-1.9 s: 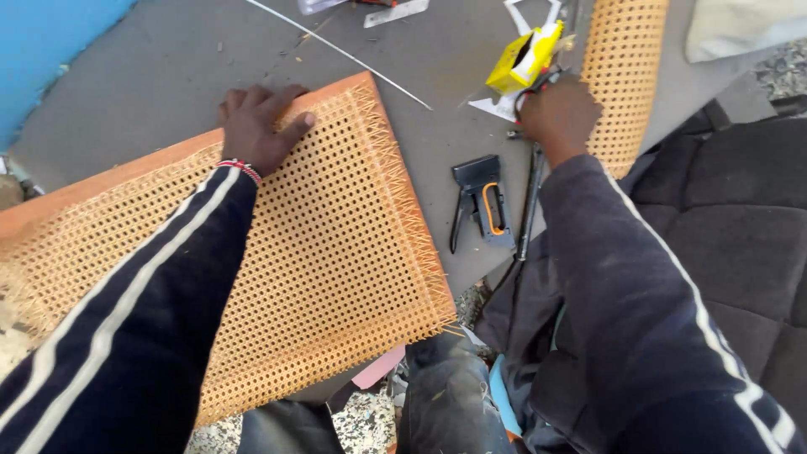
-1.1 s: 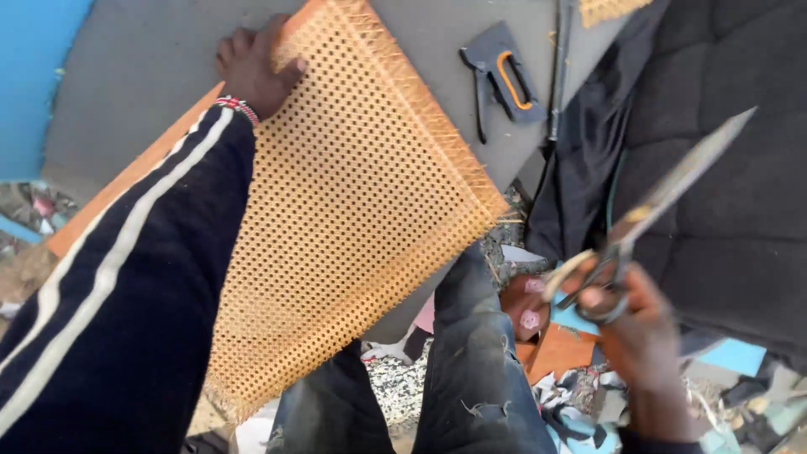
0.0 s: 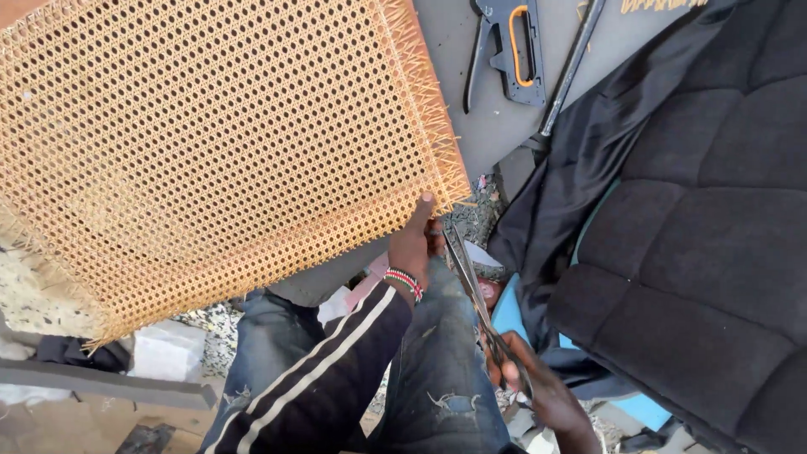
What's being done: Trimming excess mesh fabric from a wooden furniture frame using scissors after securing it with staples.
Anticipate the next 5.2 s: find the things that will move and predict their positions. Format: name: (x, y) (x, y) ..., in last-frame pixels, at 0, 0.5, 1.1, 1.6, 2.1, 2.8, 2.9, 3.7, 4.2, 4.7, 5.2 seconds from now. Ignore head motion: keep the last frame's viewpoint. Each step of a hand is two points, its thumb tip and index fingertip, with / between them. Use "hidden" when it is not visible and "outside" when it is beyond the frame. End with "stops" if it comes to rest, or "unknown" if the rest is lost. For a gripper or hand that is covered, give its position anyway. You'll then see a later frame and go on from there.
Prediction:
large black-handled scissors: (477, 293) (473, 270) (460, 237) (461, 234) (469, 235) (477, 211) (476, 211) (468, 215) (464, 213) (467, 214) (466, 206)
wooden frame with cane mesh: (208, 120) (207, 124) (205, 128) (209, 131) (208, 130) (208, 131) (228, 112) stops
left hand: (429, 194)/(440, 208) (435, 197)/(449, 203) (449, 201)/(455, 220) (449, 203)/(454, 218) (446, 202)/(453, 213) (449, 201)/(458, 218) (442, 210)/(455, 256) (445, 183)/(472, 178) (453, 174)/(455, 174) (451, 158)/(435, 158) (444, 158)/(449, 163)
right hand: (520, 360)/(487, 356) (480, 327)/(474, 326) (446, 292)/(471, 286) (443, 286)/(469, 283) (470, 285)/(479, 292) (478, 267)/(497, 243) (476, 270)/(495, 243) (459, 275)/(491, 256) (450, 271)/(486, 249) (463, 270)/(483, 247) (455, 265)/(488, 239)

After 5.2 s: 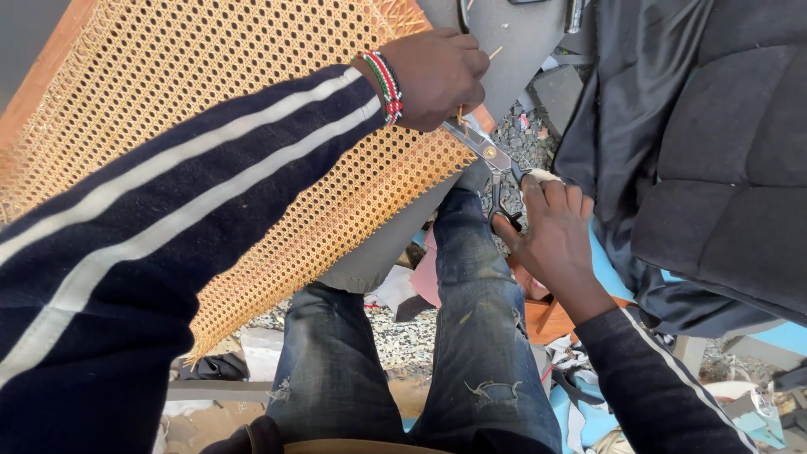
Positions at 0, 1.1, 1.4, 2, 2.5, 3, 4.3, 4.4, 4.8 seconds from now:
large black-handled scissors: (490, 153) (489, 145) (488, 138) (490, 130) (503, 146) (508, 171) (483, 112) (483, 112) (490, 116)
left hand: (449, 106)/(457, 110) (447, 80)/(450, 95) (445, 84)/(444, 96) (468, 75)/(459, 74) (419, 69)/(452, 42) (423, 89)/(450, 51) (427, 56)/(428, 62) (427, 53)/(420, 63) outside/(418, 10)
right hand: (494, 220)/(525, 182) (494, 214)/(528, 171) (494, 210)/(526, 166) (513, 196)/(520, 171) (512, 219)/(543, 172) (511, 243)/(548, 194) (496, 180)/(520, 149) (494, 179)/(519, 149) (511, 187)/(524, 153)

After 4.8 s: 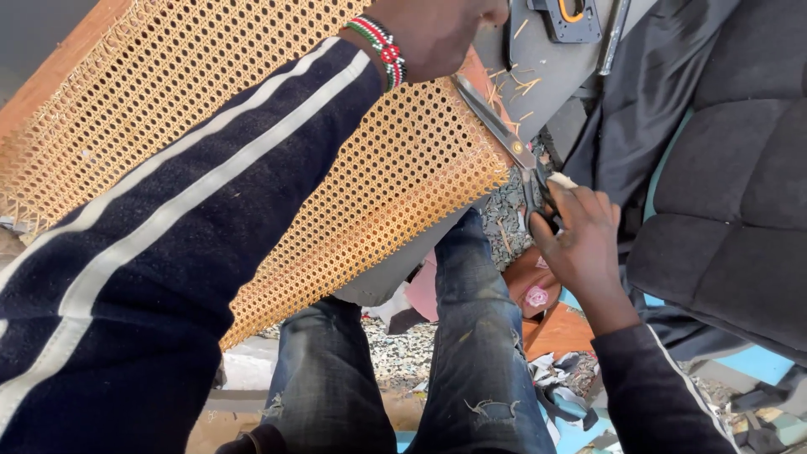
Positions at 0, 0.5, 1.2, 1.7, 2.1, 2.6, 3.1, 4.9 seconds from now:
large black-handled scissors: (517, 148) (499, 161) (483, 121) (484, 131) (483, 119) (487, 115) (480, 109) (464, 76)
left hand: (460, 33)/(467, 45) (441, 75)/(471, 57) (451, 65)/(454, 71) (451, 54)/(449, 69) (474, 60)/(452, 61) (428, 38)/(475, 16) (431, 42)/(443, 45) unknown
right hand: (532, 216)/(549, 185) (492, 240)/(536, 199) (472, 201)/(519, 175) (476, 203)/(519, 176) (474, 192)/(515, 171) (489, 190)/(517, 176) (474, 185)/(521, 166) (459, 160)/(498, 132)

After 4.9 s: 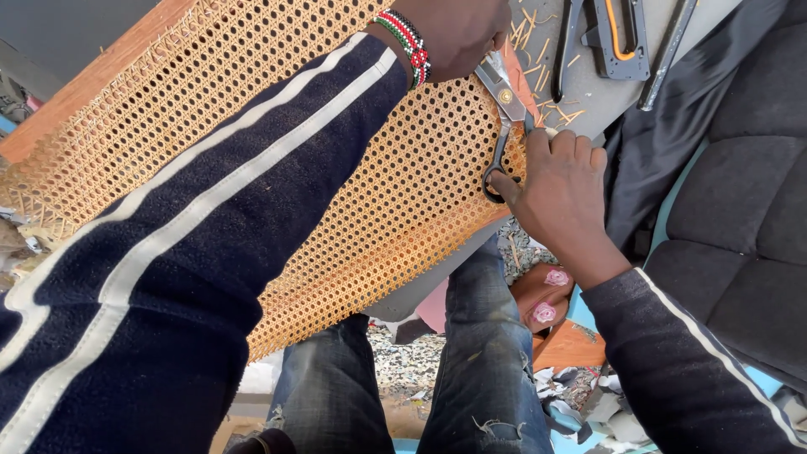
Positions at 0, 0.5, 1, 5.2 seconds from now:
large black-handled scissors: (504, 97) (512, 95) (515, 113) outside
right hand: (493, 179)/(534, 154) (515, 177)/(542, 155) (502, 191)/(555, 170) (454, 69)/(485, 29)

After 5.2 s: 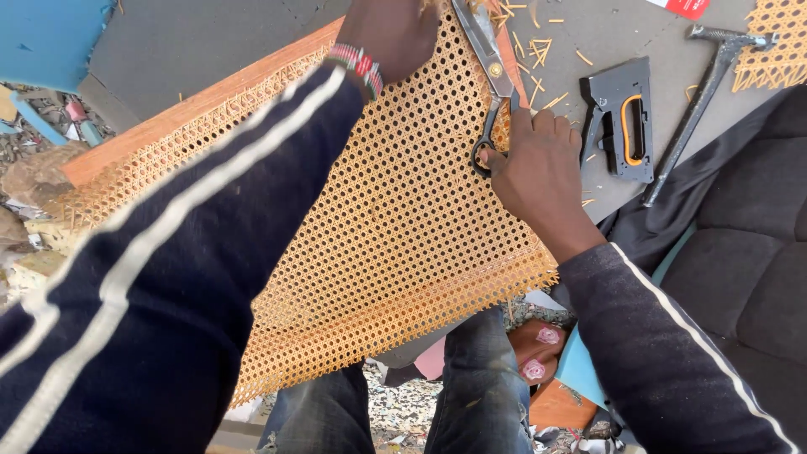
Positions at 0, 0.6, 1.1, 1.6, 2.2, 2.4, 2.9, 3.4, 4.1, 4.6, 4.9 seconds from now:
large black-handled scissors: (496, 71) (487, 50) (489, 46) (568, 143) (645, 265) (664, 284) (658, 259) (600, 64) (538, 215) (534, 236) (544, 262)
wooden frame with cane mesh: (315, 202) (315, 202) (315, 202) (315, 202) (315, 202) (315, 202) (315, 202) (294, 200) (247, 220) (245, 207) (258, 213)
left hand: (433, 0)/(423, 17) (425, 78)/outside (427, 78)/outside (427, 84)/outside (512, 385)/(539, 348) (511, 260)/(526, 198) (539, 358)/(560, 313) (482, 279)/(501, 225) (404, 331)/(441, 299) (395, 335)/(427, 291) (439, 349)/(430, 377)
right hand: (486, 151)/(517, 124) (465, 132)/(518, 98) (491, 125)/(514, 124) (540, 181)/(552, 178) (602, 322)/(602, 302) (624, 333)/(621, 314) (619, 317)/(616, 299) (593, 115)/(596, 104) (525, 262)/(527, 247) (520, 290)/(523, 270) (540, 341)/(541, 308)

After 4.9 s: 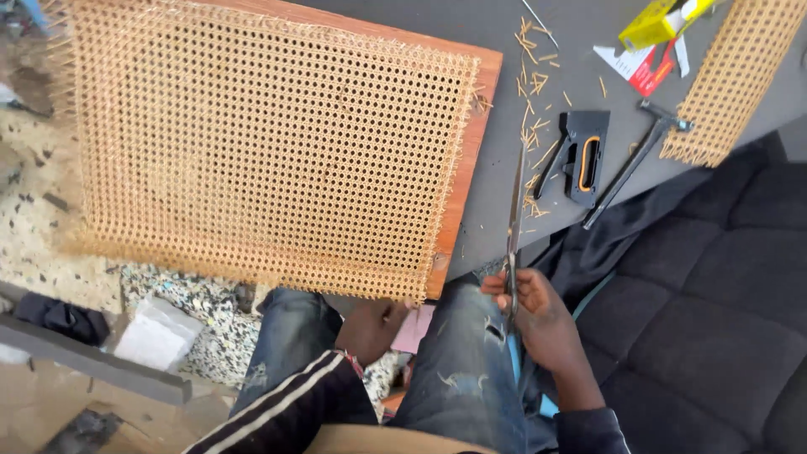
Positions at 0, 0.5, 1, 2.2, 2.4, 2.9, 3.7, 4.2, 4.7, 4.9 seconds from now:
large black-handled scissors: (513, 237) (519, 279) (492, 290) (482, 273) (474, 274) (466, 278) (455, 282) stops
wooden frame with cane mesh: (275, 145) (348, 175) (381, 178) (387, 178) (389, 185) (378, 189) (371, 195) (372, 198) (374, 197) (379, 188)
left hand: (406, 302)/(390, 327) (414, 274)/(413, 297) (413, 283)/(427, 294) (424, 278)/(437, 295) (421, 280)/(437, 293) (423, 280)/(436, 293) (418, 280)/(421, 303) (416, 280)/(419, 306) (405, 278)/(409, 304) (389, 274)/(399, 295)
right hand: (497, 297)/(502, 276) (545, 317)/(539, 296) (540, 316)/(535, 311) (532, 269)/(513, 283) (522, 265)/(505, 280) (514, 271)/(497, 288) (501, 279)/(486, 288) (495, 278)/(480, 287) (496, 287)/(480, 297) (495, 283)/(478, 296)

